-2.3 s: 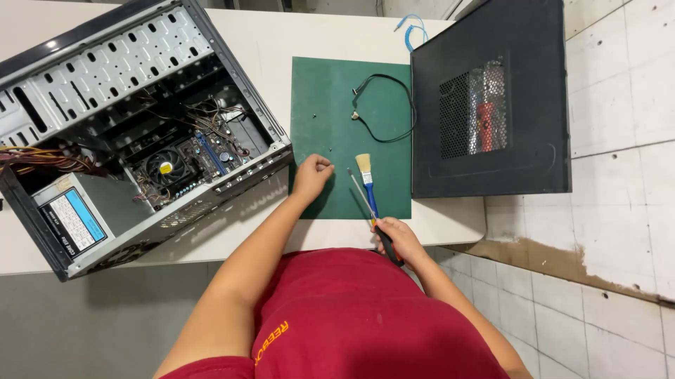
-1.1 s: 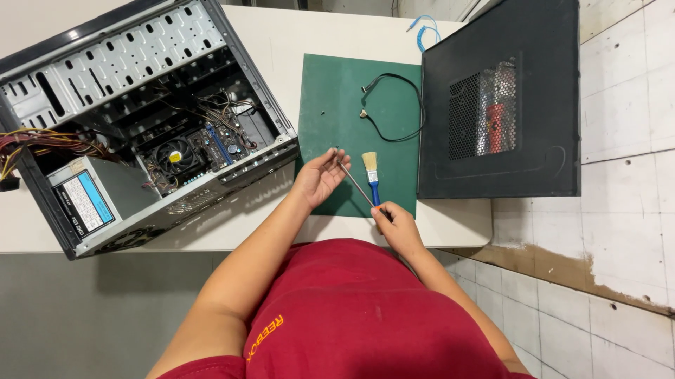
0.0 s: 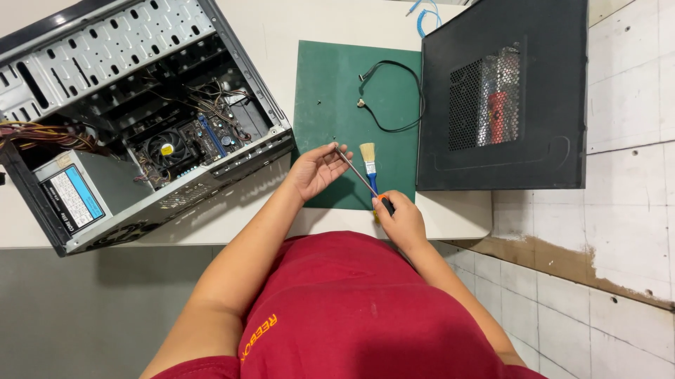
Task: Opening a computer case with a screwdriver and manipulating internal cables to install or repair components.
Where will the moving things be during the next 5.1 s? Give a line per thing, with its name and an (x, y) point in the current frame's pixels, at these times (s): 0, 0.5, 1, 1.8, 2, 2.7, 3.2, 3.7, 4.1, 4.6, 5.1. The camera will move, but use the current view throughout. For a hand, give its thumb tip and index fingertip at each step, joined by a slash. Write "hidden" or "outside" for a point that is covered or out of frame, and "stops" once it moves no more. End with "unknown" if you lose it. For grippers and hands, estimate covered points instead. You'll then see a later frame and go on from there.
orange and black screwdriver: (377, 195) (380, 196) (367, 203) (250, 257) (220, 264) (200, 266) (193, 265) (191, 266) (186, 269) stops
small screw: (336, 148) (340, 153) (335, 149) (201, 205) (166, 215) (146, 213) (144, 215) stops
left hand: (334, 144)/(337, 143) (339, 147)/(340, 148) (335, 155)/(339, 151) (129, 232)/(83, 148) (124, 226)/(104, 152) (125, 219)/(117, 177) (121, 221)/(113, 182) (121, 220)/(112, 183) (123, 219)/(112, 183) stops
right hand: (375, 200)/(380, 202) (377, 202)/(383, 201) (361, 213)/(367, 210) (245, 273)/(250, 268) (217, 279)/(222, 277) (194, 278)/(201, 276) (186, 278)/(195, 272) (184, 278)/(192, 276) (179, 283)/(197, 282) (189, 272)/(192, 279) (186, 281)/(199, 287)

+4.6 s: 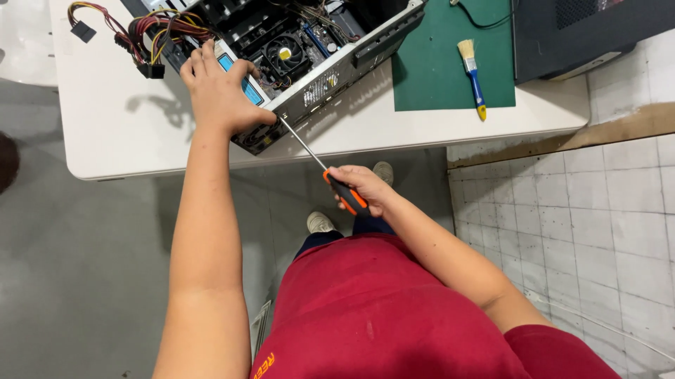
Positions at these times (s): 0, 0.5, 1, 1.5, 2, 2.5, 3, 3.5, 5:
orange and black screwdriver: (325, 168) (322, 170) (322, 170) (323, 170) (323, 169) (324, 169) (323, 170) (321, 172) (366, 146)
left hand: (270, 120)/(257, 82) (270, 118)/(255, 80) (270, 116)/(259, 74) (259, 87)/(257, 73) (259, 86)/(256, 74) (259, 87)/(256, 74) (260, 88)/(257, 74) (260, 88)/(256, 75) (256, 66)/(247, 51)
right hand: (330, 170)/(328, 181) (327, 180)/(338, 186) (327, 179)/(330, 183) (336, 174)/(330, 185) (329, 185)/(336, 184) (336, 174)/(327, 180) (330, 181)/(339, 186) (330, 178)/(331, 186) (376, 149)/(364, 159)

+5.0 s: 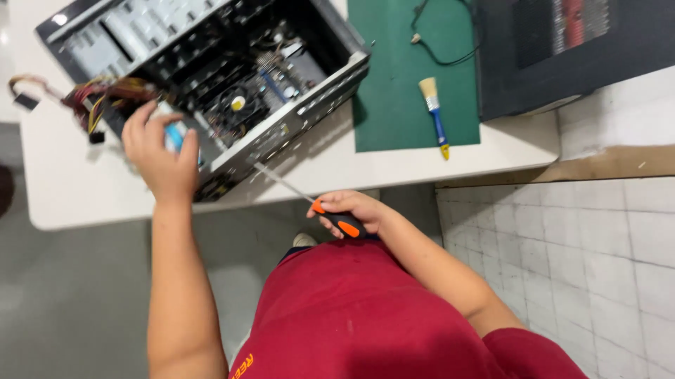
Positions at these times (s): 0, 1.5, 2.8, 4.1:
orange and black screwdriver: (312, 201) (452, 125) (447, 123) (440, 125)
small screw: hidden (394, 92) (415, 69) (416, 61)
left hand: (191, 133)/(179, 121) (396, 99)/(390, 94) (415, 64)/(417, 64) (404, 85)/(396, 79)
right hand: (321, 205)/(312, 214) (442, 136)/(440, 136) (446, 143)/(444, 137) (434, 142)/(433, 132)

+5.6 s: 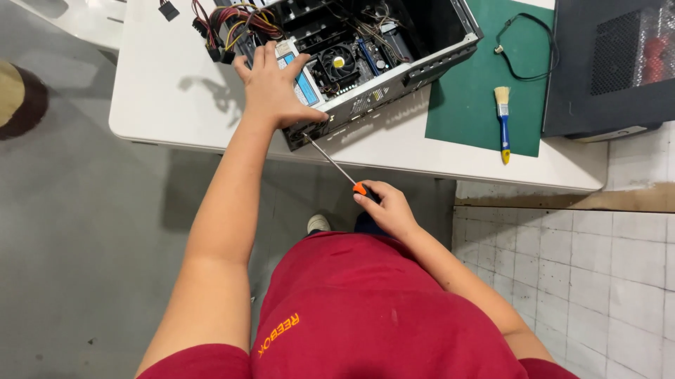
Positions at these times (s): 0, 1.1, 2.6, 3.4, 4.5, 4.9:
orange and black screwdriver: (354, 182) (334, 189) stops
right hand: (358, 197)/(357, 187) (343, 197)/(338, 204) (346, 191)/(332, 204) (342, 198)/(340, 202) (348, 190)/(337, 205) (345, 190)/(339, 202)

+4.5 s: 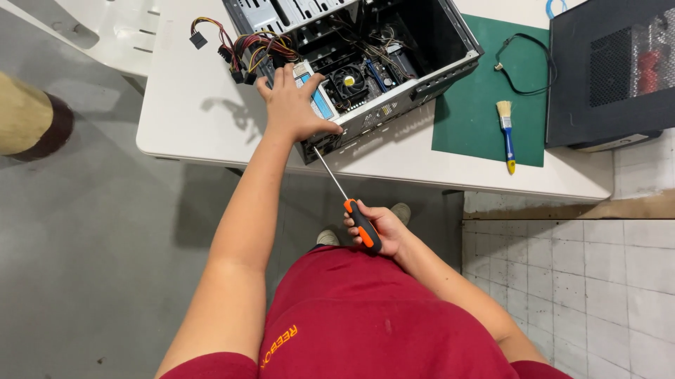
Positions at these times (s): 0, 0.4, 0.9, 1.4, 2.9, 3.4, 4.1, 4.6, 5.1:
orange and black screwdriver: (347, 199) (347, 197) (343, 200) (342, 200) (343, 200) (342, 203) (343, 203) (468, 143) (472, 112)
left hand: (342, 130)/(323, 77) (344, 129)/(322, 80) (342, 129)/(323, 77) (343, 129)/(323, 75) (342, 130)/(323, 75) (343, 132)/(325, 80) (347, 133)/(325, 81) (372, 111)/(346, 79) (388, 116)/(375, 119)
right hand: (358, 202)/(348, 216) (355, 201)/(350, 213) (351, 206)/(344, 213) (347, 208)/(346, 213) (347, 209)/(345, 210) (345, 212)/(345, 211) (348, 201)/(344, 209) (472, 147)/(472, 141) (471, 115)/(481, 102)

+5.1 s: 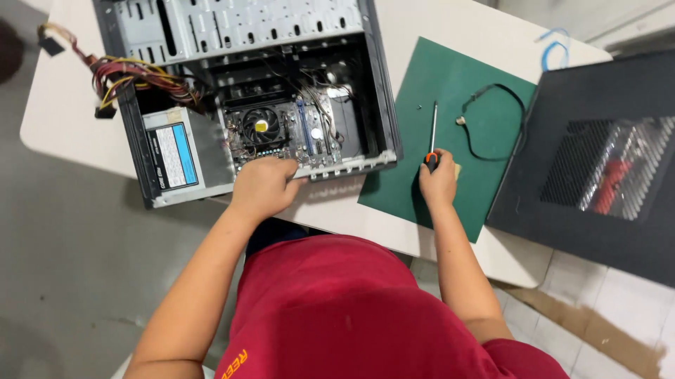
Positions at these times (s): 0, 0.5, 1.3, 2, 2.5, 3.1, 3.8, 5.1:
orange and black screwdriver: (431, 153) (411, 131) stops
thin internal wires with connectors: (316, 93) (316, 93) (314, 96) (310, 83) (320, 116) (324, 118) (347, 96) (333, 98)
left hand: (302, 183)/(288, 185) (305, 161)/(297, 169) (334, 137)/(323, 128) (304, 85)/(301, 88) (329, 129)/(316, 123) (330, 128)/(315, 124) (352, 126)/(355, 130) (333, 100)/(341, 120)
right hand: (422, 165)/(436, 152) (407, 94)/(415, 75) (395, 156)/(407, 140) (397, 155)/(403, 150) (400, 155)/(404, 150) (395, 153)/(402, 147) (396, 159)/(403, 153) (395, 152)/(402, 147)

